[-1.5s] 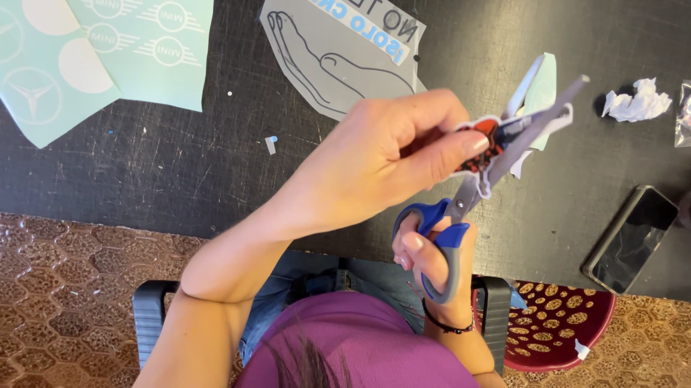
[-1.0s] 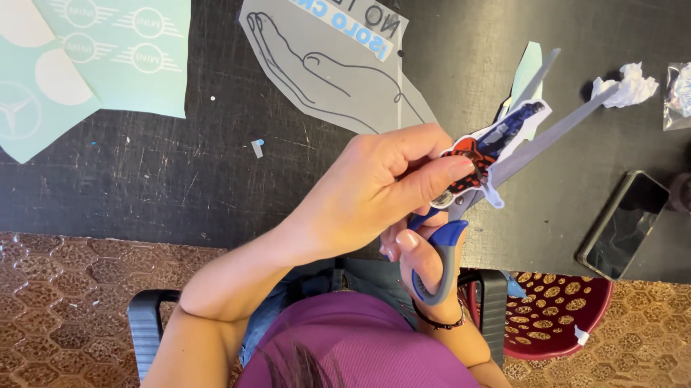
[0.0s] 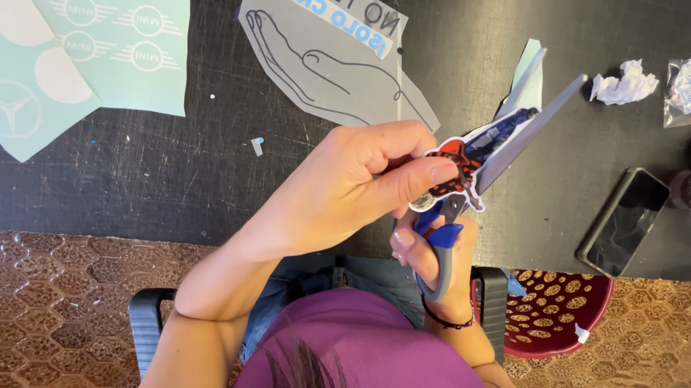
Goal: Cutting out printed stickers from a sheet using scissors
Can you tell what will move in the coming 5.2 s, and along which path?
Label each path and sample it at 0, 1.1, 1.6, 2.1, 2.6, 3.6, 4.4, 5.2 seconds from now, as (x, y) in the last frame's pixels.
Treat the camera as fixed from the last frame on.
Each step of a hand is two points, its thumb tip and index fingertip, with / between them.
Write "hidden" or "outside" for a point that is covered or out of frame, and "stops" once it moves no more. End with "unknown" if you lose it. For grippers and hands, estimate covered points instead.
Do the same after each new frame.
blue and grey scissors: (459, 200) (474, 198) (467, 194) (460, 186) (470, 166) (521, 173) (497, 203) (483, 200)
red and black figure sticker: (471, 157) (479, 176) (467, 175) (449, 180) (456, 201) (519, 217) (471, 194) (456, 204)
left hand: (448, 170)/(427, 197) (475, 166)/(439, 197) (463, 163)/(426, 197) (464, 142)/(441, 161) (447, 154)/(419, 176) (523, 169)/(501, 190) (500, 150)/(496, 159) (492, 173)/(482, 180)
right hand: (398, 230)/(403, 231) (403, 224)/(402, 246) (402, 222)/(414, 219) (396, 226)/(400, 240) (390, 229)/(389, 208) (425, 247)/(419, 260) (454, 237)/(447, 246) (435, 232)/(436, 248)

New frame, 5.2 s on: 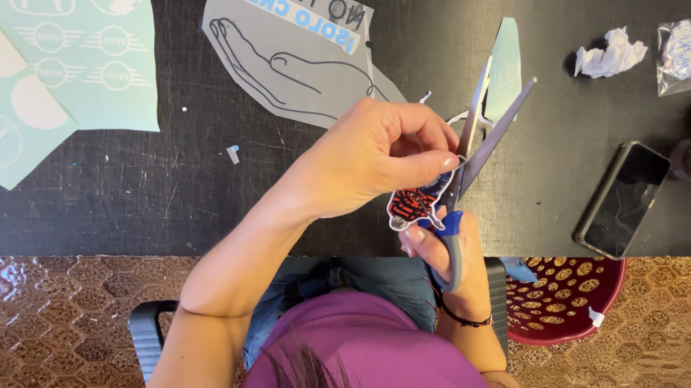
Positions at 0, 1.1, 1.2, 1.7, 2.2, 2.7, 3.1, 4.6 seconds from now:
blue and grey scissors: (453, 192) (546, 168) (546, 165) (557, 153) (552, 146) (547, 118) (553, 110) hidden
red and black figure sticker: (421, 198) (422, 104) (434, 36) (432, 17) stops
branching white paper offcuts: (466, 115) (466, 115) (466, 115) (466, 115) (466, 115) (466, 115) (501, 92) hidden
left hand: (452, 164)/(442, 173) (419, 67)/(419, 81) (416, 3)/(418, 19) (373, 56)/(375, 107) (370, 74)/(374, 136) (361, 134)/(373, 140) (354, 135)/(363, 136) (391, 156)/(379, 173)
right hand: (407, 228)/(413, 244) (465, 169)/(465, 178) (472, 170)/(468, 182) (488, 158)/(480, 165) (524, 165)/(542, 182) (507, 141)/(536, 122) (502, 134)/(517, 118) outside

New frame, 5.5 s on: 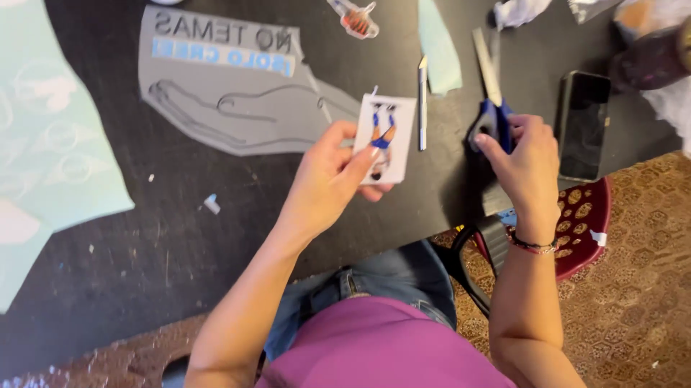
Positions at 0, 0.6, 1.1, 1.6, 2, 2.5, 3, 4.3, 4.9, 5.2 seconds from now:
blue and grey scissors: (494, 105) (566, 142) (421, 183) (420, 181) (422, 183) (422, 181) (411, 189) (412, 193) (425, 201) (423, 197)
soccer player sticker sheet: (383, 138) (372, 105) (404, 115) (392, 108) (393, 113) (393, 105) (402, 103) (397, 125) stops
left hand: (375, 152)/(375, 150) (366, 141)/(375, 154) (398, 151)/(401, 178) (397, 157)/(399, 180) (398, 160)/(403, 184) (389, 157)/(393, 184) (376, 157)/(377, 181) (387, 158)/(394, 173) (394, 174)/(393, 199) (389, 170)/(398, 187)
right hand: (482, 138)/(509, 127) (515, 165)/(515, 166) (388, 222)/(379, 210) (379, 222)/(371, 211) (381, 219)/(381, 224) (385, 219)/(388, 228) (371, 223)/(382, 246) (374, 235)/(383, 231) (378, 220)/(406, 231) (376, 223)/(398, 240)

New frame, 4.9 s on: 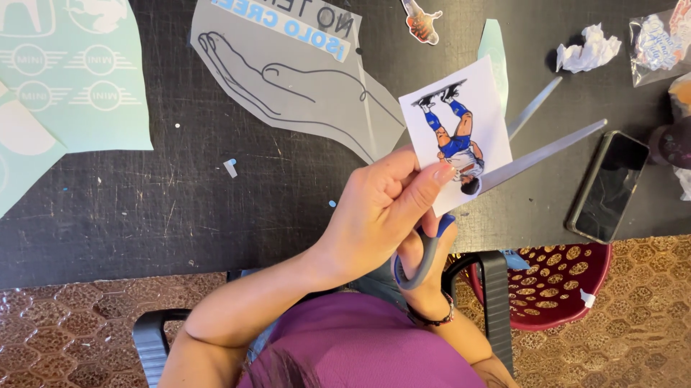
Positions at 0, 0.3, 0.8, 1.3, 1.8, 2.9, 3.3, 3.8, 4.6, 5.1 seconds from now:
blue and grey scissors: (451, 213) (454, 209) (453, 210) (450, 217) (441, 212) (442, 210) (438, 209) (431, 206) (447, 216) (442, 222)
soccer player sticker sheet: (457, 135) (461, 132) (466, 133) (462, 140) (447, 137) (450, 132) (446, 132) (440, 138) (452, 159) (459, 161)
left hand: (443, 177)/(431, 202) (441, 171)/(439, 192) (440, 167)/(398, 202) (433, 175)/(403, 208) (422, 171)/(397, 201) (420, 160)/(368, 191) (412, 156)/(366, 190) (416, 143)/(380, 176) (432, 170)/(405, 199) (434, 175)/(408, 207)
right hand: (397, 220)/(423, 239) (398, 222)/(414, 245) (398, 236)/(404, 259) (398, 245)/(408, 265) (390, 242)/(409, 261) (392, 240)/(418, 265) (387, 242)/(406, 269) (382, 247)/(388, 255) (393, 236)/(397, 233) (390, 219)/(390, 235)

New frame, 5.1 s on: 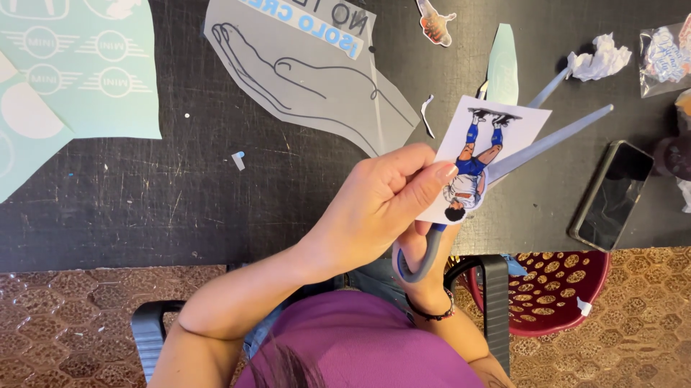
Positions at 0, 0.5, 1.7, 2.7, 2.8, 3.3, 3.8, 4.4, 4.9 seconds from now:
blue and grey scissors: (451, 221) (446, 220) (428, 200) (441, 200) (441, 198) (440, 203) (441, 207) (469, 200) (472, 195)
soccer player sticker sheet: (475, 160) (471, 156) (422, 160) (420, 184) (420, 184) (427, 171) (432, 178) (449, 192) (450, 190)
left hand: (449, 172)/(421, 203) (442, 167)/(416, 198) (433, 138)/(420, 169) (434, 152)/(382, 176) (436, 149)/(399, 171) (434, 120)/(418, 144) (445, 136)/(414, 156) (442, 165)/(448, 162) (444, 163)/(450, 166)
right hand: (400, 216)/(398, 233) (403, 207)/(393, 239) (381, 231)/(396, 261) (389, 230)/(399, 242) (389, 232)/(395, 244) (398, 250)/(381, 238) (394, 251)/(385, 234) (387, 237)/(387, 209) (385, 227)/(390, 207)

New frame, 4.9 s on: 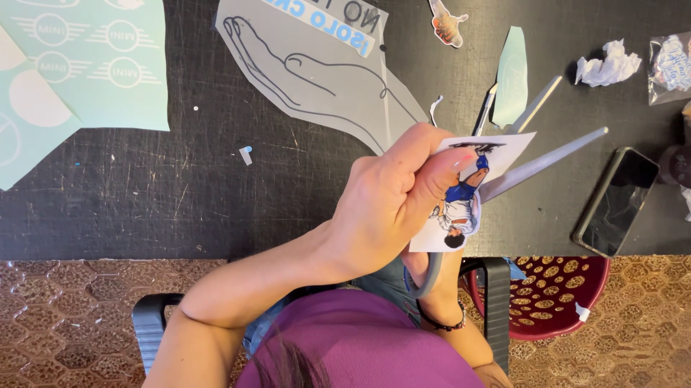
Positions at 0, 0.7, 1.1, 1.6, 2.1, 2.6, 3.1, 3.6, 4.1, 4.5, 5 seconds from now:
blue and grey scissors: (482, 196) (478, 188) (455, 199) (439, 198) (447, 189) (484, 165) (473, 174) (479, 164) (488, 153) (483, 155) (459, 163)
soccer player sticker sheet: (462, 190) (456, 185) (441, 178) (424, 169) (422, 175) (459, 194) (436, 195) (499, 207) (475, 196) (460, 186) (438, 157)
left hand: (458, 163)/(462, 166) (463, 147)/(438, 168) (467, 133)/(419, 158) (462, 120)/(399, 140) (455, 129)/(425, 160) (453, 145)/(428, 187) (445, 145)/(425, 187) (455, 163)/(426, 206) (447, 151)/(424, 190) (450, 138)/(431, 173) (437, 122)/(434, 134)
right hand: (393, 225)/(398, 206) (400, 221)/(409, 220) (400, 239)/(404, 261) (390, 228)/(414, 253) (396, 228)/(385, 208) (384, 203)/(389, 204) (389, 175)/(393, 177) (384, 184)/(394, 187) (392, 201)/(408, 205) (404, 209)/(413, 197) (425, 201)/(404, 216)

